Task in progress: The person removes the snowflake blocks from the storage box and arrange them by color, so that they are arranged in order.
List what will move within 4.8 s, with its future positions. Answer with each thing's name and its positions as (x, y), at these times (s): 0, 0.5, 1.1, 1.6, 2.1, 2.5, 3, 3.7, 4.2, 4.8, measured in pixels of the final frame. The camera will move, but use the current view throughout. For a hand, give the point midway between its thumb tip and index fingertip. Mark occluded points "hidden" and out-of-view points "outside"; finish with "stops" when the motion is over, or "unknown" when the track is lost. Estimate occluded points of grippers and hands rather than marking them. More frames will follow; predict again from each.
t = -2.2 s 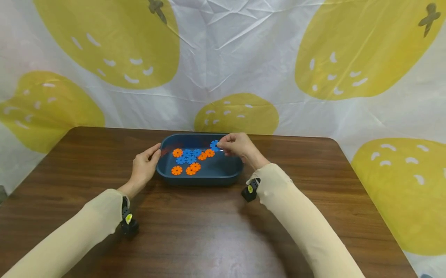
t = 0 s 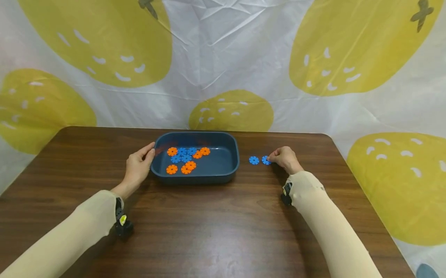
right hand: (270, 159) (270, 159) (261, 140) (214, 137) (200, 145) (197, 148) (198, 150) (198, 153) stops

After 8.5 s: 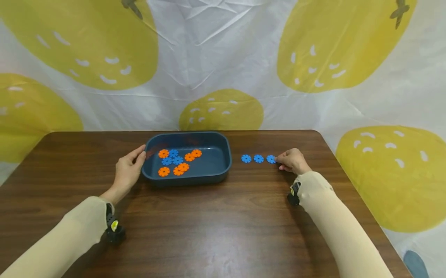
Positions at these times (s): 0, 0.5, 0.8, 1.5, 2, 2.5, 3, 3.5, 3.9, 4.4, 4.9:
blue snowflake block: (178, 160) (178, 160) (178, 160) (178, 160) (177, 161) (177, 160) (177, 158) (183, 149) (208, 141) (256, 143) (284, 155)
right hand: (275, 159) (268, 140) (220, 136) (185, 155) (185, 159) (186, 159) (186, 157) (190, 149) (214, 142) (260, 144) (285, 156)

